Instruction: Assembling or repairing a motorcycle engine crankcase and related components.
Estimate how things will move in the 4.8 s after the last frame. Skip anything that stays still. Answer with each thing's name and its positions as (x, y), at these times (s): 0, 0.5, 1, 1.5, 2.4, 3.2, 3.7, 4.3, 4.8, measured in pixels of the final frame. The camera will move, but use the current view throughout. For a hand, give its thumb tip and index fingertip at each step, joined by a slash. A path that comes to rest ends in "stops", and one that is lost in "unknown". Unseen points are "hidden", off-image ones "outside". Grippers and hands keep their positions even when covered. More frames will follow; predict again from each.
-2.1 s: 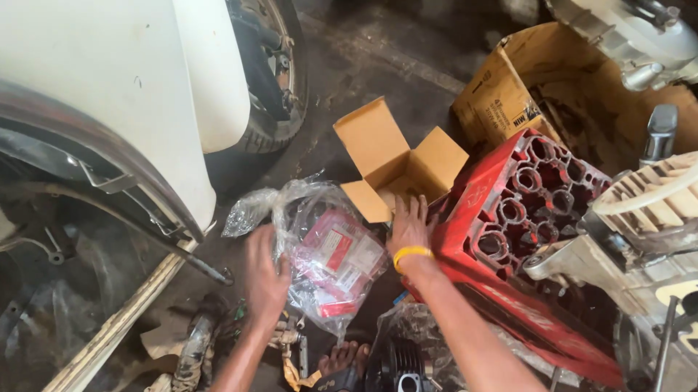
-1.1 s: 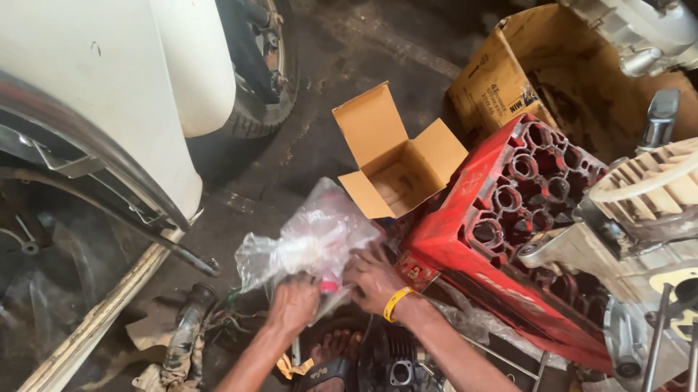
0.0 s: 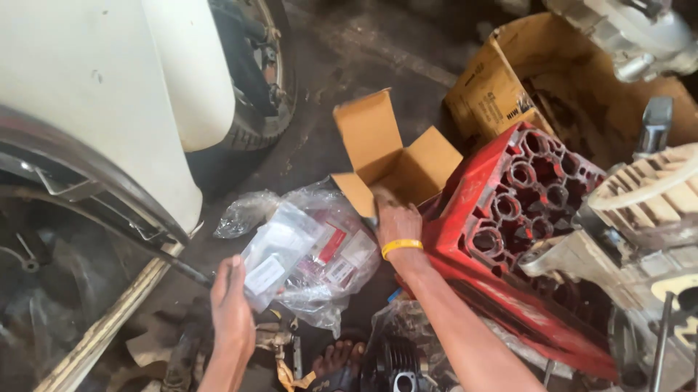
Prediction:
small open cardboard box: (395, 169) (347, 235) (363, 230) stops
plastic packet with red and white label: (275, 255) (235, 321) outside hidden outside outside outside outside hidden
left hand: (236, 260)/(251, 261) (212, 345)/(195, 337) outside/(339, 382) unknown
right hand: (385, 217)/(380, 199) (321, 300)/(326, 241) outside unknown

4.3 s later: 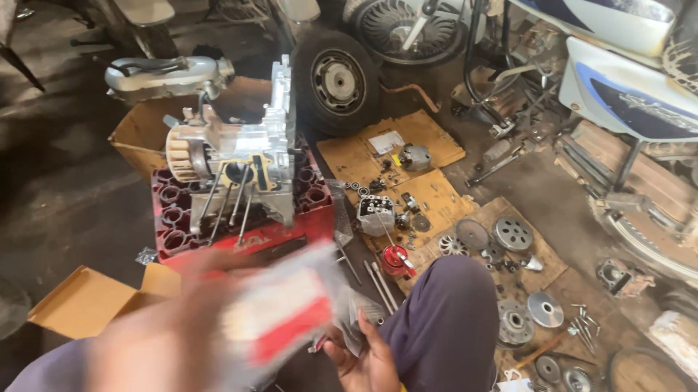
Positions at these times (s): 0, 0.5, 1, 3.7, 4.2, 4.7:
plastic packet with red and white label: (278, 314) hidden hidden outside (117, 330) (131, 336)
small clear plastic pouch: (354, 318) (350, 331) (344, 349) hidden hidden hidden
dark metal timing chain: hidden (346, 333) (322, 360) hidden hidden hidden
right hand: (369, 321)/(349, 301) (339, 346)/(346, 292) (309, 371)/(321, 316) unknown

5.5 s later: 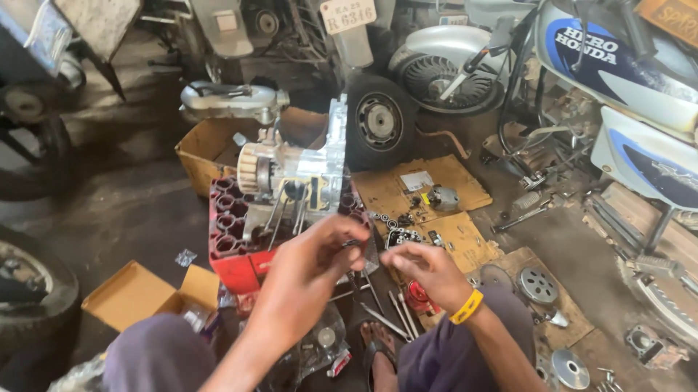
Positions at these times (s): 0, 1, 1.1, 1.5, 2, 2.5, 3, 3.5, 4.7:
small clear plastic pouch: (365, 253) hidden hidden hidden (362, 227) stops
dark metal timing chain: (387, 257) (389, 207) (387, 205) (372, 213) (364, 233) (348, 246) (357, 178) (340, 175) (331, 184)
red plastic bottle crate: (267, 240) (267, 240) (267, 240) (283, 233) (280, 234) (265, 243) (256, 244) stops
silver engine crankcase with studs: (300, 176) (300, 176) (300, 176) (300, 174) (297, 182) (280, 188) (283, 165) stops
left hand: (351, 252)/(360, 234) (209, 217)/(181, 223) (212, 228)/(177, 238) (230, 240)/(192, 246) (218, 229)/(190, 224) (193, 230)/(174, 218) unknown
right hand: (396, 264)/(387, 262) (385, 199)/(388, 203) (382, 201)/(386, 206) (365, 213)/(376, 215) (359, 233)/(370, 234) (341, 244)/(352, 245) (359, 179)/(356, 187) (339, 180)/(333, 178) (346, 185)/(334, 175)

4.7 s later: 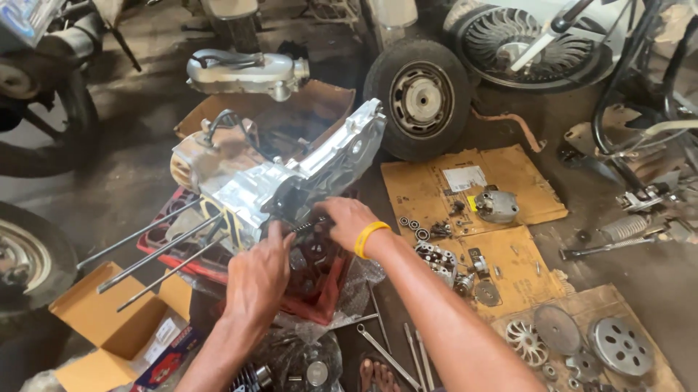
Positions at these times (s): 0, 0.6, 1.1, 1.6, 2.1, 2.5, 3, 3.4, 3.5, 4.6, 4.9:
dark metal timing chain: (305, 226) (297, 220) (279, 222) hidden hidden hidden hidden hidden hidden hidden hidden
left hand: (292, 235)/(277, 239) (280, 229)/(272, 219) (221, 248)/(224, 231) (223, 264)/(216, 228) (233, 268)/(220, 228) (230, 262)/(229, 229) (231, 250)/(240, 248) (230, 239)/(237, 261) (231, 238)/(237, 258) (225, 239)/(226, 215) (230, 240)/(235, 223)
right hand: (330, 224)/(316, 208) (301, 225)/(297, 220) (277, 234)/(281, 209) (273, 235)/(265, 244) (256, 243)/(249, 235) (264, 249)/(259, 239) (271, 245)/(259, 243) (287, 243)/(278, 227) (285, 241)/(276, 222) (264, 235)/(254, 229) (264, 235)/(258, 238)

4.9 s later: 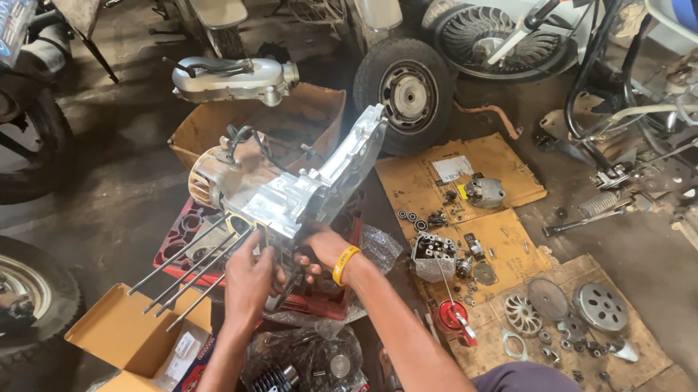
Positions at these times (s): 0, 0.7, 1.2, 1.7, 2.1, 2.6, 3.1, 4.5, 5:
left hand: (272, 248)/(272, 232) (270, 248)/(282, 251) (268, 249)/(281, 253) (268, 247)/(277, 257) (266, 246)/(274, 257) (262, 245)/(271, 255) (264, 243)/(272, 253) (321, 237)/(304, 221) (319, 239)/(305, 224)
right hand: (297, 241)/(292, 245) (304, 238)/(293, 234) (303, 235)/(294, 236) (328, 230)/(319, 225) (321, 240)/(323, 219) (335, 221)/(316, 208) (313, 210)/(316, 201) (325, 210)/(320, 199) (317, 209)/(319, 199)

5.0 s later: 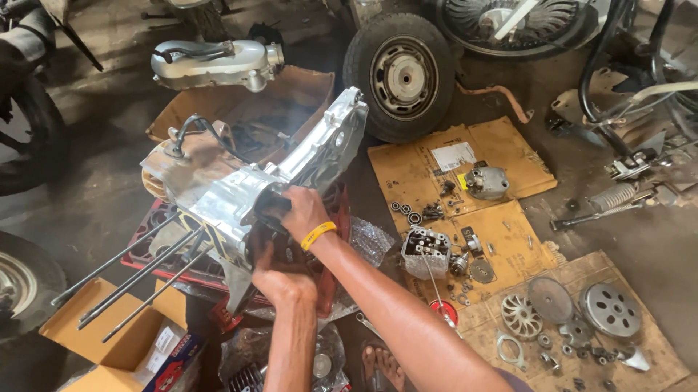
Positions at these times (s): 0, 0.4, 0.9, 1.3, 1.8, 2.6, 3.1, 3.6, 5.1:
left hand: (270, 244)/(256, 227) (271, 240)/(267, 228) (260, 237)/(273, 223) (269, 244)/(267, 235) (276, 242)/(278, 228) (300, 254)/(301, 262) (290, 258)/(294, 268) (309, 254)/(315, 249) (272, 248)/(276, 229)
right hand: (269, 209)/(272, 197) (262, 207)/(272, 196) (268, 223)/(266, 214) (271, 224)/(269, 217) (271, 235)/(266, 223) (255, 253)/(254, 260) (254, 255)/(253, 256) (257, 249)/(255, 259) (311, 241)/(303, 210)

